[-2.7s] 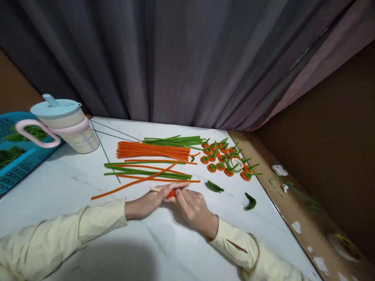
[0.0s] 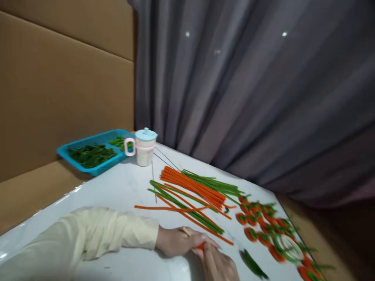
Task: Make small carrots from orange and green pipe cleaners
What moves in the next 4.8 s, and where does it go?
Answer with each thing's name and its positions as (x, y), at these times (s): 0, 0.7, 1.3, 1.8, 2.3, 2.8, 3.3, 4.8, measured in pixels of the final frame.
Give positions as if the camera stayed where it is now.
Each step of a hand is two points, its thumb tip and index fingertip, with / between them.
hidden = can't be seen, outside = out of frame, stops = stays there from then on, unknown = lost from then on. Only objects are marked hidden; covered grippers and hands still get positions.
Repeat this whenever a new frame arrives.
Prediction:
orange pipe cleaner coil: (200, 246) (207, 243) (215, 221) (213, 224) (213, 228) (210, 233) (210, 233) (214, 231)
left hand: (206, 234)/(221, 251) (212, 232)/(223, 245) (208, 220)/(215, 223) (199, 217)/(207, 222) (204, 228)/(211, 230) (204, 231)/(209, 239) (194, 224)/(207, 233) (201, 221)/(215, 227)
right hand: (200, 251)/(199, 246) (211, 249)/(210, 248) (219, 226)/(220, 226) (213, 230)/(213, 226) (210, 237)/(216, 248) (205, 240)/(215, 255) (207, 237)/(211, 247) (210, 240)/(217, 247)

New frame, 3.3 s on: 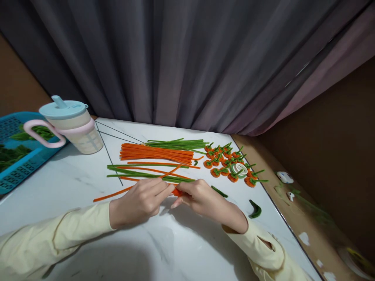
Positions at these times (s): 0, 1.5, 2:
left hand: (158, 192)/(173, 193) (163, 188)/(178, 187) (158, 184)/(177, 182)
right hand: (175, 197)/(180, 202) (177, 199)/(185, 201) (185, 190)/(184, 194)

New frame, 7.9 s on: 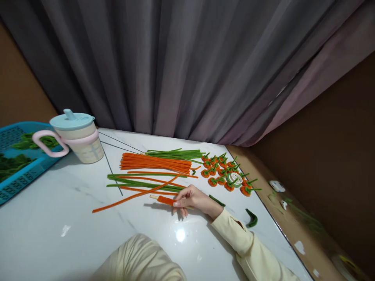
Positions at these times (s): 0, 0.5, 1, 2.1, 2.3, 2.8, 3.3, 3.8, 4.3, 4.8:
orange pipe cleaner coil: (168, 201) (168, 201) (171, 198) (181, 200) (180, 203) (180, 203) (171, 209) (170, 215) (169, 219) (165, 204)
thin wooden stick: (173, 203) (173, 203) (175, 199) hidden hidden hidden (180, 207) (178, 221) (194, 220) (268, 231)
right hand: (174, 205)/(173, 209) (174, 204)/(174, 209) (177, 202)/(179, 206) (193, 202)/(189, 211) (191, 208)/(191, 216) (186, 204)/(187, 210) (191, 205)/(185, 208) (186, 223)/(187, 226) (223, 222)/(218, 218) (286, 250)/(287, 263)

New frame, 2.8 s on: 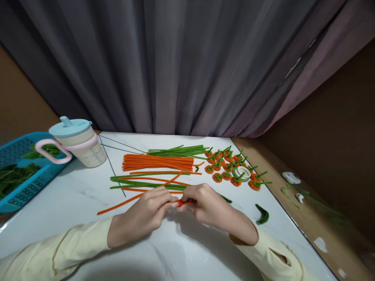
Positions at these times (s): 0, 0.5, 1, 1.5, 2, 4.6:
orange pipe cleaner coil: (179, 203) (168, 211) (169, 216) (169, 220) (165, 204) (145, 169)
thin wooden stick: hidden (181, 206) (181, 221) (198, 218) (282, 227) (261, 211)
green pipe cleaner: (150, 186) (150, 186) (150, 186) (150, 186) (150, 186) (221, 171)
left hand: (171, 199)/(173, 210) (182, 195)/(172, 222) (186, 217)/(165, 227) (185, 209)/(165, 219) (179, 197)/(167, 211) (159, 179)/(159, 174)
right hand: (186, 204)/(187, 210) (191, 205)/(185, 209) (187, 224)/(189, 226) (228, 221)/(222, 217) (302, 249)/(305, 262) (276, 160)/(267, 152)

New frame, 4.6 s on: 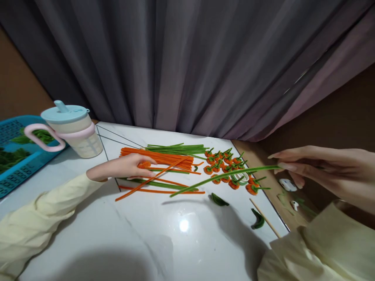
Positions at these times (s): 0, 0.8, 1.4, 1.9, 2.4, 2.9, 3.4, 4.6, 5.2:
orange pipe cleaner coil: (144, 165) (156, 193) (152, 193) (154, 197) (160, 193) (156, 194) (151, 192) (141, 201) (147, 199)
green pipe cleaner: (226, 174) (207, 184) (217, 175) (217, 180) (219, 172) (204, 180) (194, 184) (178, 186) (180, 185)
left hand: (158, 176)/(159, 170) (173, 208)/(166, 225) (169, 178)/(149, 198) (171, 181)/(148, 201) (170, 179)/(170, 201) (171, 182)/(154, 200) (168, 177)/(147, 199) (168, 178)/(157, 200) (168, 175)/(156, 210)
right hand: (286, 168)/(275, 158) (201, 182)/(199, 169) (212, 176)/(199, 186) (203, 186)/(186, 195) (196, 180)/(185, 188) (185, 186)/(176, 192) (191, 183)/(181, 195) (181, 183)/(175, 194) (189, 180)/(184, 191)

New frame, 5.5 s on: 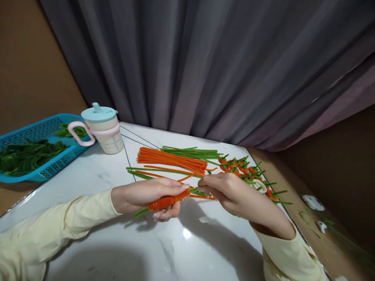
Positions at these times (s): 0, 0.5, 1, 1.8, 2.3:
left hand: (192, 185)/(179, 207) (190, 189)/(189, 204) (186, 181)/(193, 214) (190, 188)/(183, 206) (189, 179)/(186, 197)
right hand: (210, 186)/(209, 200) (207, 188)/(204, 197) (213, 186)/(203, 199) (204, 189)/(202, 195) (211, 183)/(205, 193)

